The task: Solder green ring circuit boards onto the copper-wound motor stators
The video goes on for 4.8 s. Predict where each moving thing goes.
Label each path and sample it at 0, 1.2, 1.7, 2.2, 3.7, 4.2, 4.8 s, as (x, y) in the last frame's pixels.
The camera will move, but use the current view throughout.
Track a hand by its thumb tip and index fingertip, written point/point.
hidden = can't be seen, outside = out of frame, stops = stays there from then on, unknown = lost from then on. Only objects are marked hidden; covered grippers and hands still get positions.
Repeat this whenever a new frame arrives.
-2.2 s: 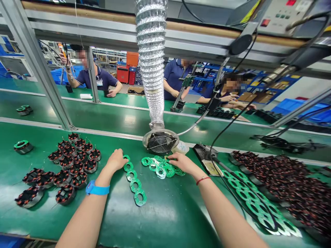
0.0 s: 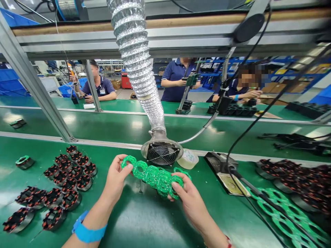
strip of green ring circuit boards: (153, 176) (170, 221) (154, 232) (149, 227) (158, 210) (126, 165) (150, 192)
left hand: (133, 163)/(128, 158) (179, 218)/(171, 220) (175, 218)/(170, 218) (175, 222)/(167, 208) (162, 212)/(160, 215) (129, 156)/(132, 160) (157, 204)/(154, 187)
right hand: (172, 180)/(171, 176) (166, 192)/(167, 200) (172, 182)/(167, 194) (161, 201)/(160, 205) (167, 185)/(164, 198) (138, 193)/(144, 183) (148, 181)/(147, 189)

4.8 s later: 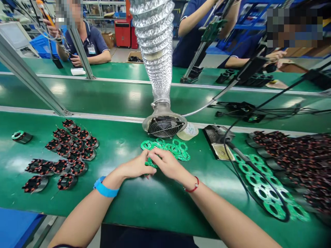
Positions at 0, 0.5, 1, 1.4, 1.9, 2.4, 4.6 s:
strip of green ring circuit boards: (152, 161) (163, 171) hidden hidden hidden hidden hidden
copper-wound motor stator: (67, 182) (67, 182) (67, 182) (67, 182) (67, 182) (67, 182) (131, 174)
soldering iron: (235, 149) (235, 149) (235, 149) (235, 149) (235, 149) (235, 149) (245, 180)
left hand: (157, 170)/(154, 157) (167, 169)/(161, 176) (156, 164)/(154, 168) (161, 163)/(157, 161) (153, 163)/(156, 151) (149, 162)/(149, 148) (130, 180)/(129, 166)
right hand: (150, 153)/(149, 159) (166, 151)/(162, 161) (159, 164)/(162, 164) (169, 168)/(170, 162) (172, 162)/(170, 155) (182, 156)/(181, 148) (220, 169)/(224, 159)

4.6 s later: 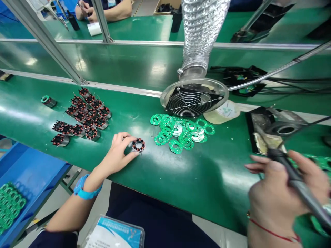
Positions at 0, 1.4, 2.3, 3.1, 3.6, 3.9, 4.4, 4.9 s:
copper-wound motor stator: (138, 145) (142, 147) (153, 149) (152, 148) (151, 149) stops
green ring circuit board: hidden (173, 148) (163, 150) (163, 150) (163, 150) (163, 150) (163, 150) (168, 155)
soldering iron: (297, 183) (180, 154) (202, 183) (202, 182) (198, 185) (198, 188) (194, 179) (184, 172)
left hand: (137, 152)/(139, 140) (140, 153)/(144, 142) (150, 155)/(159, 143) (150, 154)/(159, 144) (149, 153)/(160, 145) (149, 153)/(160, 145) (149, 153)/(159, 146) (154, 159)/(156, 146)
right hand: (261, 161)/(275, 150) (173, 152)/(170, 142) (183, 170)/(180, 165) (181, 169)/(178, 164) (180, 172)/(175, 166) (180, 173)/(176, 166) (181, 168)/(176, 157) (171, 161)/(176, 153)

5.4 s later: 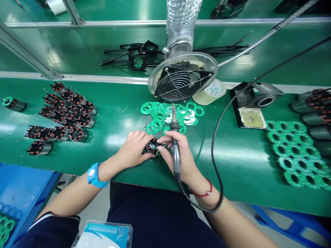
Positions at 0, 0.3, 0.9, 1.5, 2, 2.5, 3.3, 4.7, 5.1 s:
copper-wound motor stator: (151, 147) (154, 149) (157, 146) (161, 147) (161, 147) (162, 145) (158, 145) (156, 143) (157, 142)
green ring circuit board: (162, 144) (167, 150) (161, 146) (161, 146) (159, 148) (160, 144) (159, 143) (156, 142) (157, 141)
soldering iron: (176, 150) (176, 156) (169, 154) (178, 155) (180, 157) (181, 156) (171, 153) (198, 160) (199, 162)
left hand: (153, 154)/(154, 140) (144, 149)/(154, 143) (154, 150)/(158, 140) (164, 152)/(166, 141) (161, 152)/(168, 143) (165, 149)/(166, 138) (154, 151)/(160, 136) (147, 140)/(147, 143) (147, 139)/(147, 143)
right hand: (159, 147)/(164, 133) (163, 157)/(163, 142) (159, 150)/(156, 138) (169, 151)/(168, 137) (170, 151)/(168, 139) (171, 148)/(167, 140) (158, 149)/(165, 138) (180, 155)/(176, 147) (182, 157)/(177, 152)

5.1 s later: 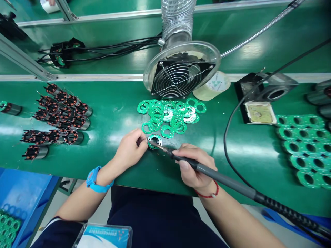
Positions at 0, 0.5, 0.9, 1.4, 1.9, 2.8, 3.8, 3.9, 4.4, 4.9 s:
soldering iron: (198, 167) (167, 154) (175, 150) (168, 162) (192, 157) (181, 155) (167, 163) (170, 162) (168, 161) (196, 163)
left hand: (144, 141)/(143, 145) (145, 140)/(145, 142) (145, 142)/(146, 144) (148, 139)/(150, 141) (144, 139)/(144, 140) (143, 139)/(143, 142) (148, 140)/(148, 142) (148, 139)/(148, 142) (147, 138)/(146, 141) (146, 137)/(144, 139)
right hand: (179, 160)/(174, 155) (157, 148)/(148, 134) (160, 146)/(159, 130) (157, 152)/(148, 142) (173, 151)/(171, 138) (164, 149)/(161, 132) (156, 150)/(148, 139) (158, 150)/(149, 141) (160, 149)/(150, 139) (178, 157)/(173, 149)

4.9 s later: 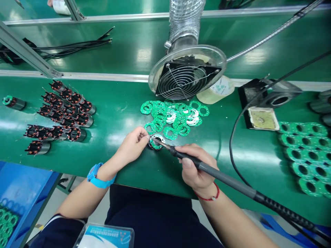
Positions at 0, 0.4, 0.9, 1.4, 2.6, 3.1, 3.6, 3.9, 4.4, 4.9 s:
copper-wound motor stator: (156, 143) (156, 143) (157, 143) (158, 144) (161, 141) (163, 149) (164, 151) (167, 151) (162, 151) (159, 145)
green ring circuit board: (157, 141) (158, 141) (157, 141) (158, 143) (163, 139) (164, 147) (165, 151) (169, 155) (164, 150) (159, 144)
soldering iron: (199, 165) (200, 166) (182, 151) (174, 154) (185, 147) (189, 158) (193, 158) (199, 155) (205, 161) (175, 155)
left hand: (148, 137)/(147, 139) (148, 136)/(147, 140) (152, 144)/(152, 133) (159, 149)/(159, 135) (162, 149)/(165, 128) (165, 156)/(171, 141) (161, 154)/(168, 143) (158, 155)/(174, 149) (168, 161)/(167, 140) (157, 151)/(161, 139)
right hand: (181, 158)/(176, 150) (181, 158)/(176, 151) (165, 145)/(169, 128) (163, 146)/(163, 133) (168, 142)/(175, 126) (177, 144)/(175, 134) (176, 147)/(177, 135) (176, 147)/(175, 133) (180, 149)/(189, 134) (160, 152)/(165, 135)

